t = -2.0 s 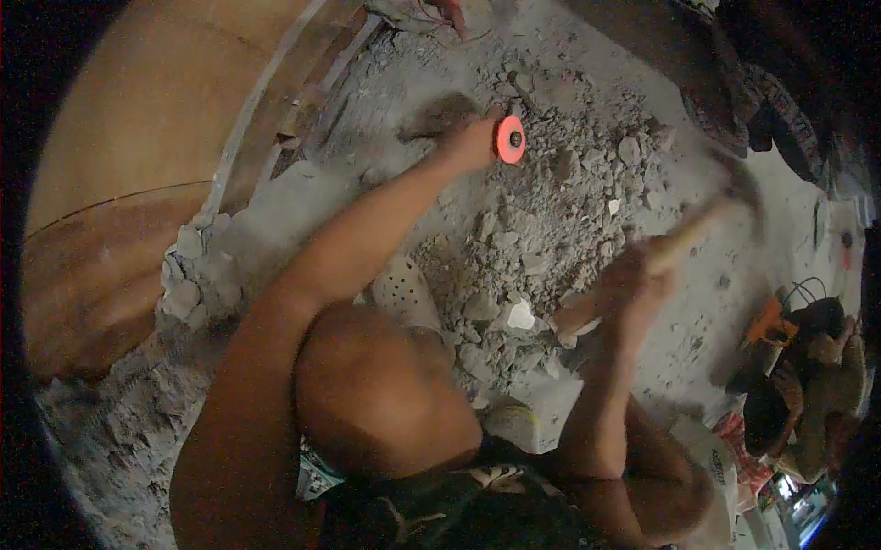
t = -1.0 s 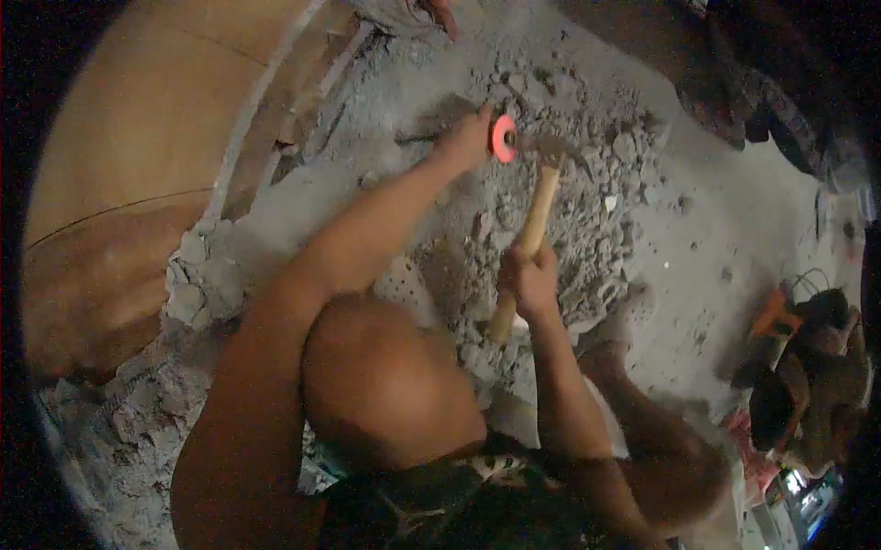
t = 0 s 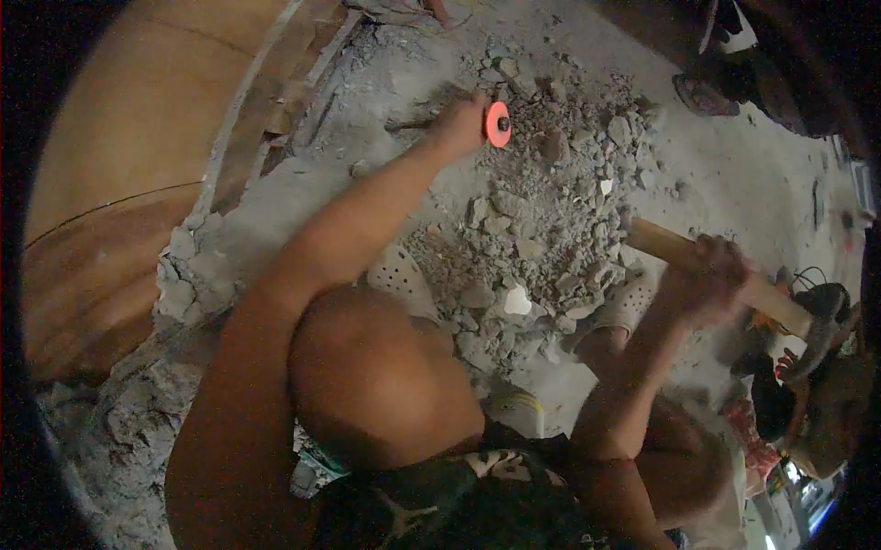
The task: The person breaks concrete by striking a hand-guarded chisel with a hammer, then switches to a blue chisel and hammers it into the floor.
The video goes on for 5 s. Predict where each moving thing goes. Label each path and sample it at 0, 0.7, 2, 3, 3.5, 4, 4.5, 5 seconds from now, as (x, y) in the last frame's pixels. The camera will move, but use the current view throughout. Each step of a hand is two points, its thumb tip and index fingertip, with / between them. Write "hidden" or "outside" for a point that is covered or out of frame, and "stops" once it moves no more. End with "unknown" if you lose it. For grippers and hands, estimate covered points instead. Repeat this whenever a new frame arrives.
steel chisel with orange hand guard: (465, 125) (461, 127) (463, 127) (466, 128) (463, 128) (463, 127) (457, 171) (432, 131)
wooden-handled claw hammer: (743, 285) (602, 237) (557, 233) (685, 249) (544, 224) (651, 262) (653, 231) (596, 230)
left hand: (486, 125)/(479, 102) (482, 125)/(476, 103) (484, 127)/(478, 104) (484, 130)/(475, 102) (475, 137)/(472, 108) (473, 140)/(473, 103) (470, 169)/(488, 137) (457, 128)/(452, 104)
right hand: (723, 264)/(713, 242) (561, 231)/(562, 234) (541, 223)/(539, 227) (670, 242)/(661, 241) (523, 240)/(521, 238) (591, 231)/(585, 232) (629, 232)/(623, 234) (575, 237)/(573, 243)

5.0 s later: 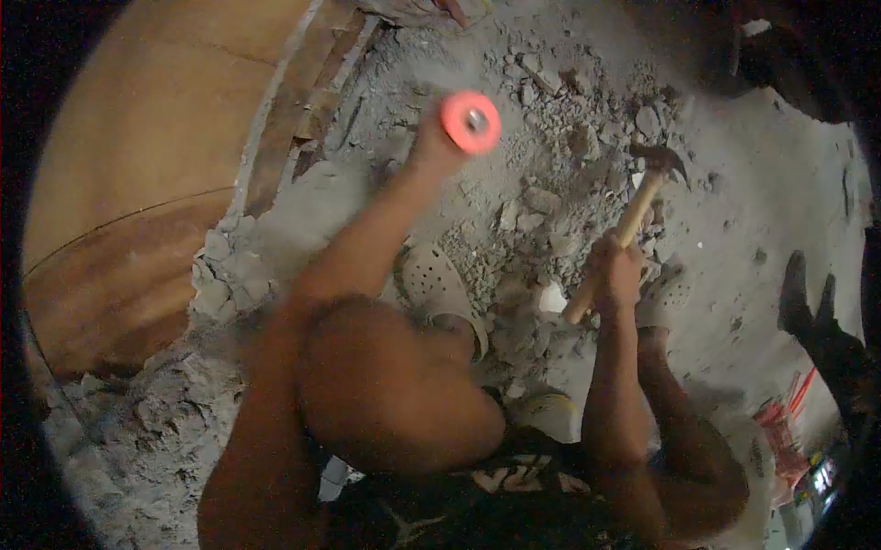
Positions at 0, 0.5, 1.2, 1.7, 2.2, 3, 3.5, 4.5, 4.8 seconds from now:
steel chisel with orange hand guard: (457, 129) (411, 131) (468, 206) (487, 258) (488, 178) (501, 152) stops
wooden-handled claw hammer: (628, 224) (611, 224) (626, 224) (626, 222) (622, 229) (645, 246) (715, 281) (575, 256) (736, 297)
left hand: (482, 126)/(475, 102) (414, 94)/(411, 90) (492, 217)/(494, 189) (502, 277)/(513, 249) (525, 204)/(521, 186) (527, 165)/(531, 145) stops
right hand: (607, 232)/(605, 239) (592, 235)/(591, 239) (613, 231)/(611, 233) (611, 231)/(610, 231) (606, 236)/(608, 228) (610, 242)/(615, 247) (703, 259)/(697, 263) (564, 267)/(562, 269) (717, 272)/(714, 266)

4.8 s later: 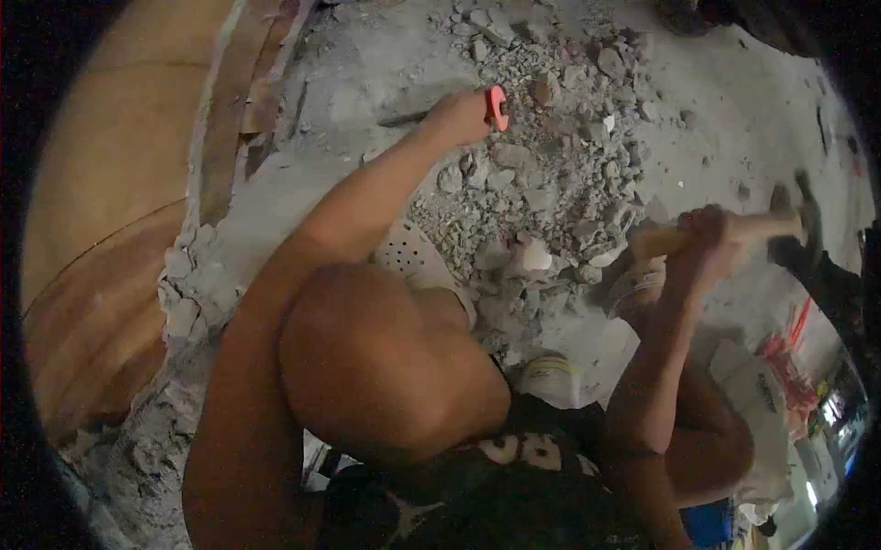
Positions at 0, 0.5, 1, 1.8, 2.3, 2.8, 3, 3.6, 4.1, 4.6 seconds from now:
wooden-handled claw hammer: (732, 230) (713, 231) (588, 215) (705, 227) (583, 209) (526, 204) (594, 201) (566, 207) (530, 197) (585, 195)
left hand: (488, 115)/(492, 97) (493, 114)/(494, 100) (488, 121)/(490, 101) (498, 115)/(496, 96) (485, 113)/(485, 98) (493, 113)/(489, 99) (489, 124)/(490, 102) (485, 115)/(483, 97) (478, 116)/(475, 94) (491, 122)/(488, 105)
right hand: (709, 205)/(704, 200) (692, 214)/(688, 215) (574, 230)/(575, 229) (677, 222)/(678, 218) (565, 225)/(563, 226) (549, 223)/(542, 225) (581, 214)/(581, 215) (554, 224)/(557, 221) (556, 220)/(555, 219) (573, 221)/(574, 214)

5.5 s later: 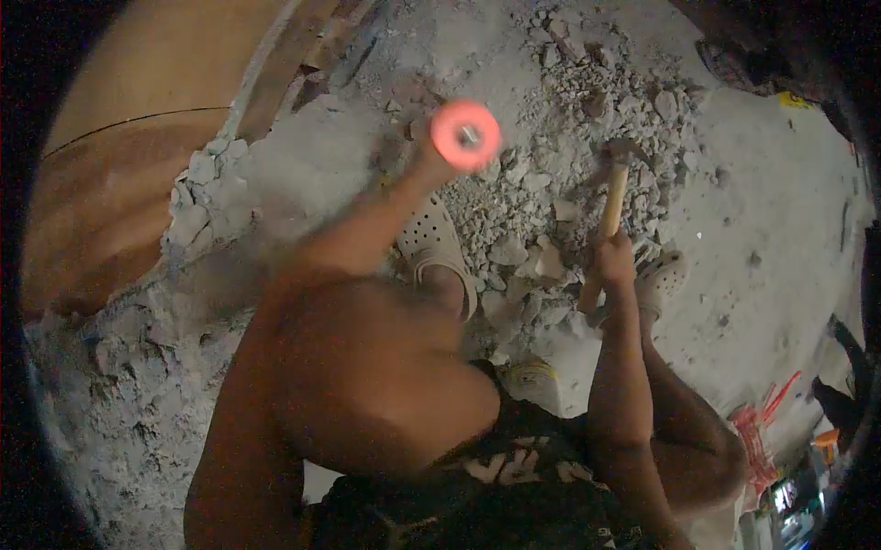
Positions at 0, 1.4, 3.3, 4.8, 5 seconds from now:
steel chisel with orange hand guard: (456, 135) (457, 74) (454, 74) (463, 83) (464, 83)
wooden-handled claw hammer: (610, 223) (643, 202) (517, 170) (652, 171) (709, 238)
left hand: (481, 143)/(479, 122) (485, 83)/(481, 64) (486, 81)/(482, 54) (487, 89)/(484, 61) (487, 88)/(484, 61)
right hand: (596, 232)/(600, 228) (628, 198)/(616, 206) (496, 192)/(499, 199) (611, 159)/(607, 175) (618, 169)/(615, 168)

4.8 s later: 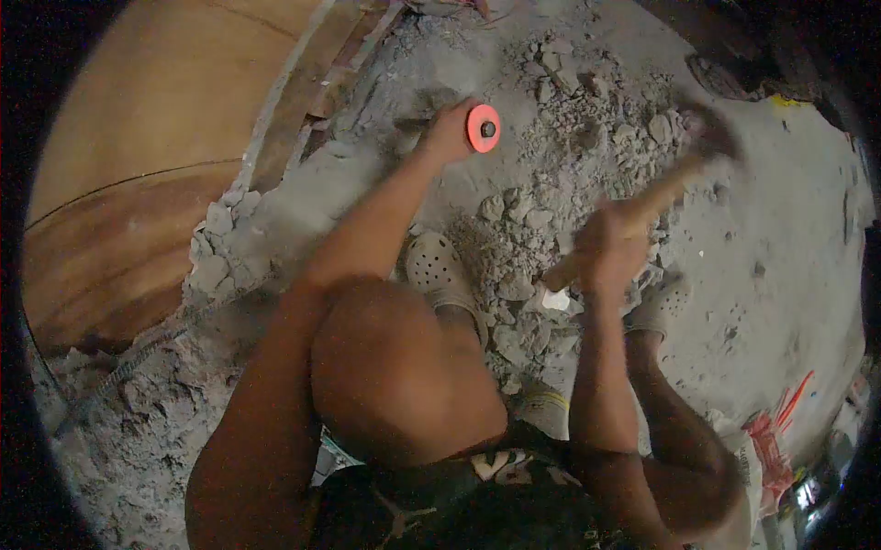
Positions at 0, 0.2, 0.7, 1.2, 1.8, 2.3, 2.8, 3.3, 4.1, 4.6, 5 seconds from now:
steel chisel with orange hand guard: (463, 128) (463, 127) (458, 128) (457, 142) (467, 127) (468, 106) (475, 99) (492, 117) (482, 100) (484, 100) (439, 114)
wooden-handled claw hammer: (644, 209) (700, 270) (646, 209) (534, 231) (666, 214) (702, 266) (743, 240) (676, 205) (757, 286) (778, 267) (547, 214)
left hand: (486, 132)/(481, 104) (486, 131)/(482, 104) (482, 133)/(478, 107) (479, 153)/(478, 136) (496, 138)/(494, 119) (495, 114)/(491, 93) (504, 104)/(496, 78) (520, 126)/(517, 100) (507, 104)/(500, 75) (502, 104)/(498, 77) (464, 108)/(459, 94)
right hand: (604, 202)/(602, 217) (610, 213)/(608, 210) (601, 200)/(601, 208) (512, 258)/(517, 259) (628, 214)/(633, 215) (642, 237)/(649, 220) (715, 214)/(705, 205) (632, 206)/(629, 217) (743, 247)/(728, 241) (770, 253)/(746, 224) (533, 233)/(538, 231)

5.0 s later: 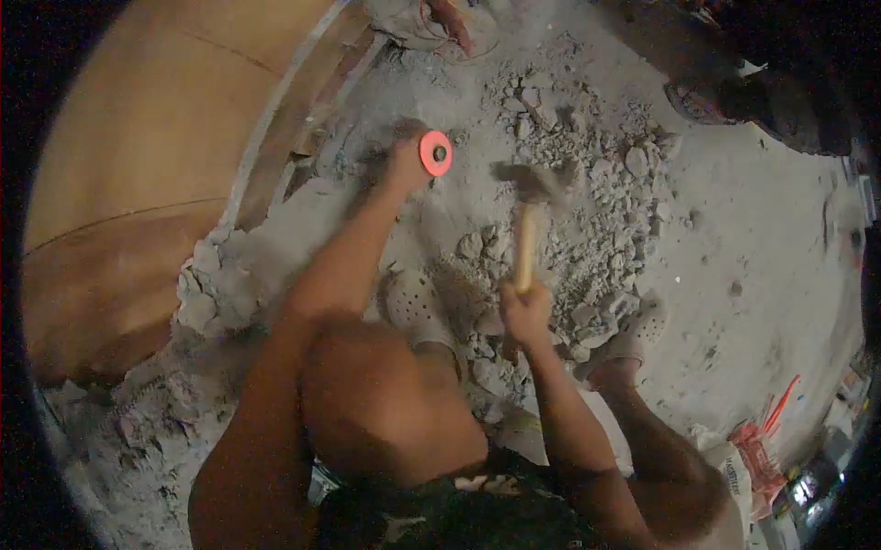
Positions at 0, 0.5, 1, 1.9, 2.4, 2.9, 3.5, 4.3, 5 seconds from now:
steel chisel with orange hand guard: (420, 154) (463, 157) (427, 151) (431, 160) (438, 155) (447, 161) (452, 171) (375, 269) (525, 510)
wooden-handled claw hammer: (524, 253) (638, 229) (664, 371) (523, 253) (513, 254) (544, 265) (659, 262) (517, 285) (559, 323)
left hand: (445, 148)/(440, 134) (494, 169)/(487, 152) (452, 150)/(445, 131) (457, 168)/(452, 146) (461, 163)/(457, 140) (474, 175)/(471, 154) (477, 190)/(477, 168) (401, 267)/(386, 230) (549, 506)/(592, 492)
right hand: (511, 272)/(516, 270) (609, 227)/(605, 241) (600, 323)/(589, 299) (497, 277)/(500, 283) (483, 273)/(492, 277) (499, 273)/(509, 273) (611, 246)/(602, 261) (515, 302)/(513, 293) (554, 341)/(556, 333)

